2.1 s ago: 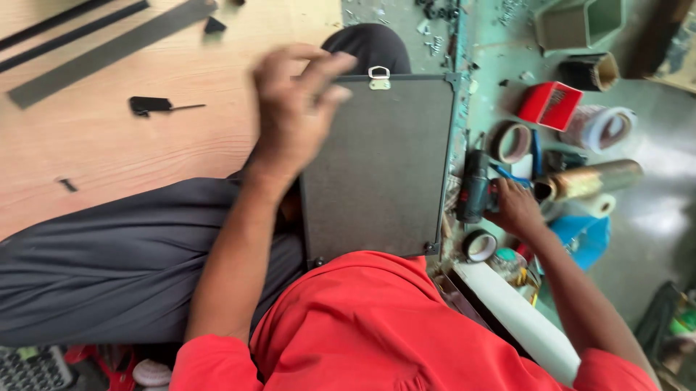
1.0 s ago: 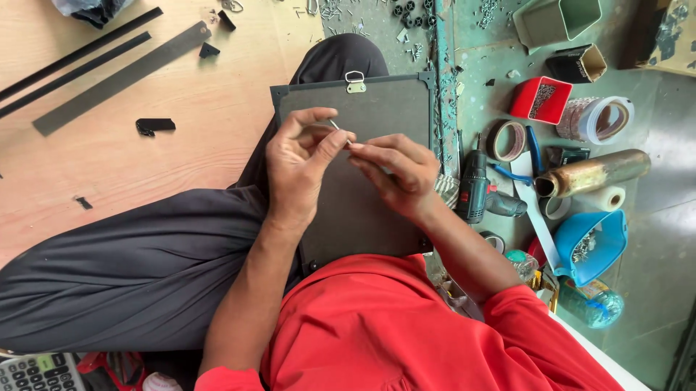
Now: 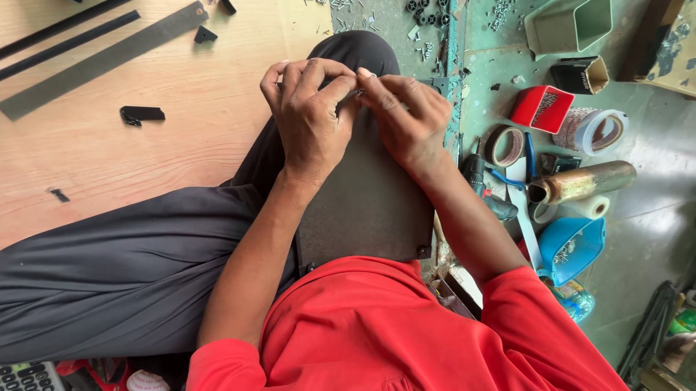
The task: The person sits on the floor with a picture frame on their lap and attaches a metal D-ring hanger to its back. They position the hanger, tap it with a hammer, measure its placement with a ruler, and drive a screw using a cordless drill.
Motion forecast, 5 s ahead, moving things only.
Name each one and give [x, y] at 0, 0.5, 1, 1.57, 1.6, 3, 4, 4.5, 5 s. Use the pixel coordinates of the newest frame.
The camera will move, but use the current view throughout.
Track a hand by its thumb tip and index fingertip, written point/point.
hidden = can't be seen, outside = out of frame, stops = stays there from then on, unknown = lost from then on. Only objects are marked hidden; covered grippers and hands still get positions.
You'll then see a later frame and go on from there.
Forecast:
black picture frame with grey backing: [364, 176] [365, 174] [363, 175] [364, 178] [368, 179] [347, 176] [367, 180] stops
wooden-handled hammer: hidden hidden [516, 109] [433, 116] [470, 131] [453, 144] hidden hidden hidden
long steel nail: [357, 91] [358, 91] [358, 91] hidden hidden [147, 95] [173, 94] stops
metal D-ring hanger: [365, 84] [365, 85] [363, 85] [373, 85] [378, 84] [348, 88] [384, 89] stops
left hand: [359, 92]/[357, 79] [361, 89]/[359, 86] [359, 87]/[356, 88] [356, 87]/[354, 85] [357, 88]/[354, 87] [172, 97]/[155, 90] [366, 121]/[376, 85] [366, 121]/[368, 78] [366, 119]/[361, 80]
right hand: [360, 93]/[364, 71] [452, 178]/[446, 162] [479, 152]/[484, 130] [502, 165]/[493, 149] [509, 167]/[497, 153] [492, 27]/[499, 25] [380, 108]/[383, 103] [373, 108]/[374, 98] [388, 101]/[391, 96]

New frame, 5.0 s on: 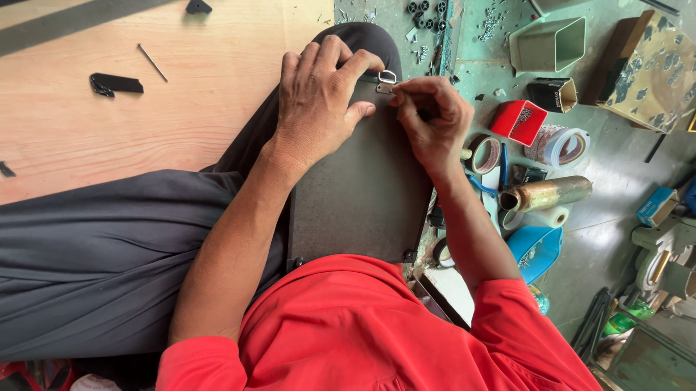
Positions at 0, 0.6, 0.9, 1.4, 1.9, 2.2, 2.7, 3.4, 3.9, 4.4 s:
cordless drill: [438, 212] [438, 212] [438, 212] [438, 212] [438, 212] [438, 212] [438, 212] [438, 212] [453, 196] [521, 138]
wooden-handled hammer: hidden hidden hidden hidden [444, 153] [444, 155] [498, 139] hidden hidden hidden
left hand: [373, 110]/[375, 69] [372, 109]/[371, 69] [371, 109]/[370, 68] [370, 109]/[370, 67] [374, 108]/[383, 58] [380, 112]/[388, 54] [380, 113]/[388, 57] [376, 117]/[393, 84] stops
right hand: [399, 93]/[403, 89] [391, 95]/[398, 92] [378, 95]/[383, 90] [378, 96]/[381, 86] [448, 174]/[444, 146] [444, 167]/[448, 142] [501, 164]/[506, 138] [439, 207]/[442, 184] [460, 218]/[466, 182] [506, 167]/[505, 144]

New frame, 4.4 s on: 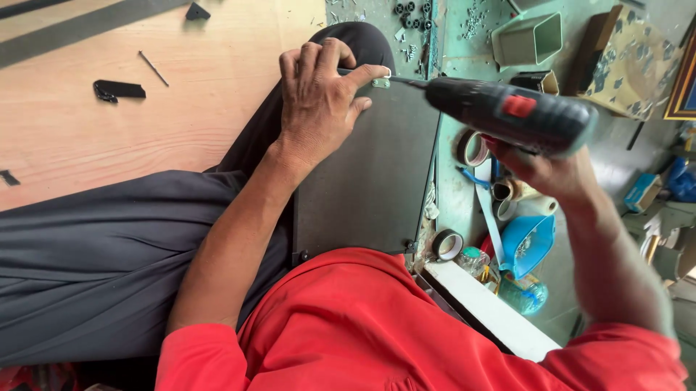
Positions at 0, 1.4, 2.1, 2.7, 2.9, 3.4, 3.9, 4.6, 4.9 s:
black picture frame with grey backing: [364, 165] [354, 166] [354, 167] [351, 167] [350, 168] [350, 166] [351, 166] [360, 168] [371, 167]
cordless drill: [509, 114] [457, 75] [442, 74] [405, 87] [387, 82] [373, 73] [351, 67] [478, 154] [458, 214]
metal D-ring hanger: [382, 78] [381, 76] [381, 77] [378, 75] [378, 76] [378, 75] [377, 77] [367, 75] [376, 77]
left hand: [369, 100]/[383, 70] [367, 92]/[377, 72] [367, 91]/[379, 72] [366, 91]/[376, 74] [364, 89]/[376, 73] [357, 85]/[375, 71] [356, 86]/[371, 73] [354, 101]/[354, 68] [360, 102]/[376, 72]
right hand: [497, 143]/[495, 121] [477, 118]/[472, 86] [481, 119]/[470, 89] [487, 114]/[472, 83] [483, 115]/[472, 86] [481, 125]/[469, 84] [473, 119]/[467, 86] [466, 169]/[484, 147] [464, 169]/[462, 162]

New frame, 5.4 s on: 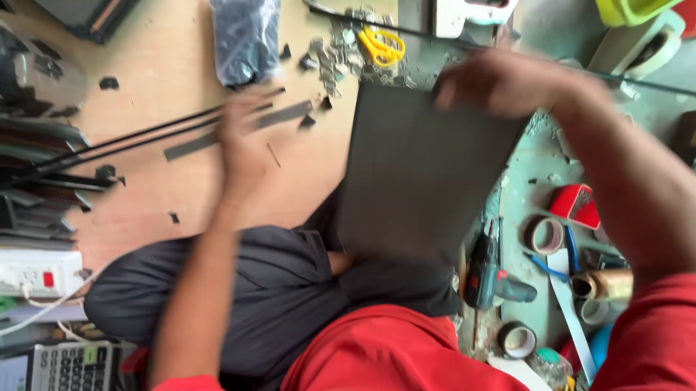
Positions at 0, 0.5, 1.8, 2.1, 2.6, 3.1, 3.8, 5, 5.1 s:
black picture frame with grey backing: hidden outside [257, 110] [401, 231] [405, 229] [405, 229] [405, 229] [402, 224] [402, 222]
steel ruler: [237, 131] [237, 131] [237, 131] [237, 131] [234, 133] [232, 136] [317, 151] [425, 165] [424, 165]
long steel nail: [273, 154] [273, 154] [273, 154] [273, 154] [273, 154] [271, 160] hidden hidden [483, 121]
left hand: [286, 141]/[260, 103] [64, 50]/[67, 57] [251, 91]/[247, 67] [452, 146]/[447, 127] [216, 156]/[207, 140] [214, 146]/[199, 138] [294, 155]/[292, 146] [369, 169]/[341, 169] [368, 168]/[341, 169]

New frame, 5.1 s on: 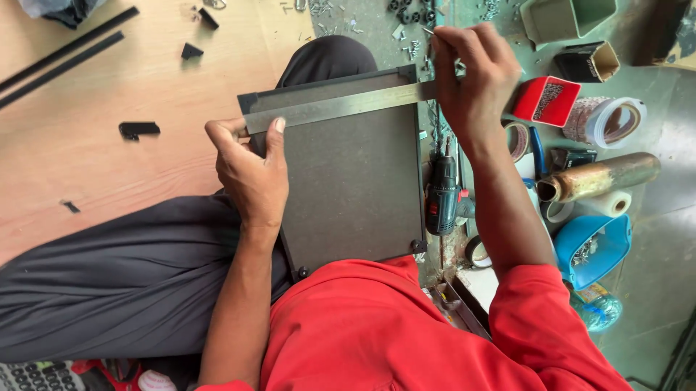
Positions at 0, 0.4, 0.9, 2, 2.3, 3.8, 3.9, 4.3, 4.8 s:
steel ruler: [359, 103] [357, 106] [358, 105] [361, 106] [364, 107] [103, 120] stops
long steel nail: [431, 33] [347, 83] [343, 83] [340, 88] [342, 98] hidden hidden [302, 156] [298, 162]
metal D-ring hanger: hidden hidden hidden hidden hidden hidden hidden [270, 172] [278, 190]
left hand: [280, 120]/[243, 127] [282, 122]/[244, 128] [284, 121]/[247, 126] [284, 121]/[247, 127] [284, 121]/[247, 127] outside outside [261, 170]/[265, 151] [276, 191]/[268, 174]
right hand: [431, 40]/[436, 36] [351, 89]/[349, 78] [347, 85]/[349, 76] [341, 91]/[348, 87] [344, 102]/[350, 98] unknown

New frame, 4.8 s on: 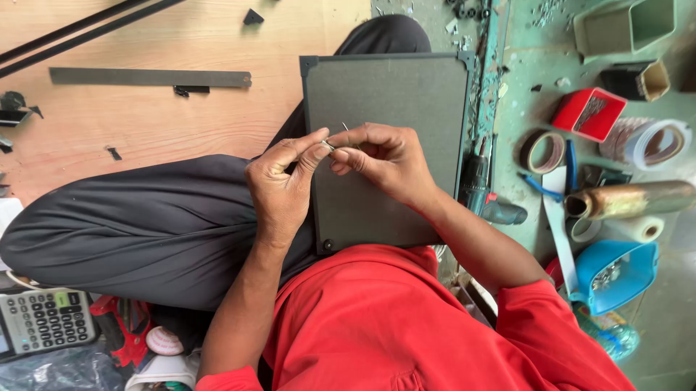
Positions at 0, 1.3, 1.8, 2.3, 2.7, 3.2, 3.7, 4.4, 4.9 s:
long steel nail: [346, 128] hidden [416, 27] [471, 40] [427, 55] [409, 58] [407, 62] hidden hidden
metal D-ring hanger: [328, 146] [419, 57] [394, 55] [398, 54] [403, 60] stops
left hand: [327, 146]/[322, 128] [376, 56]/[381, 33] [391, 56]/[387, 48] [391, 59]/[392, 44] [395, 66]/[396, 55] [396, 66]/[394, 57] [401, 61]/[402, 52] [410, 61]/[411, 60] [413, 59]/[412, 60]
right hand: [343, 154]/[334, 144] [429, 54]/[429, 45] [401, 55]/[404, 45] [463, 39]/[472, 0] [434, 55]/[442, 24] [419, 64]/[415, 43] [419, 67]/[409, 36] [457, 158]/[457, 140] [446, 165]/[468, 143]

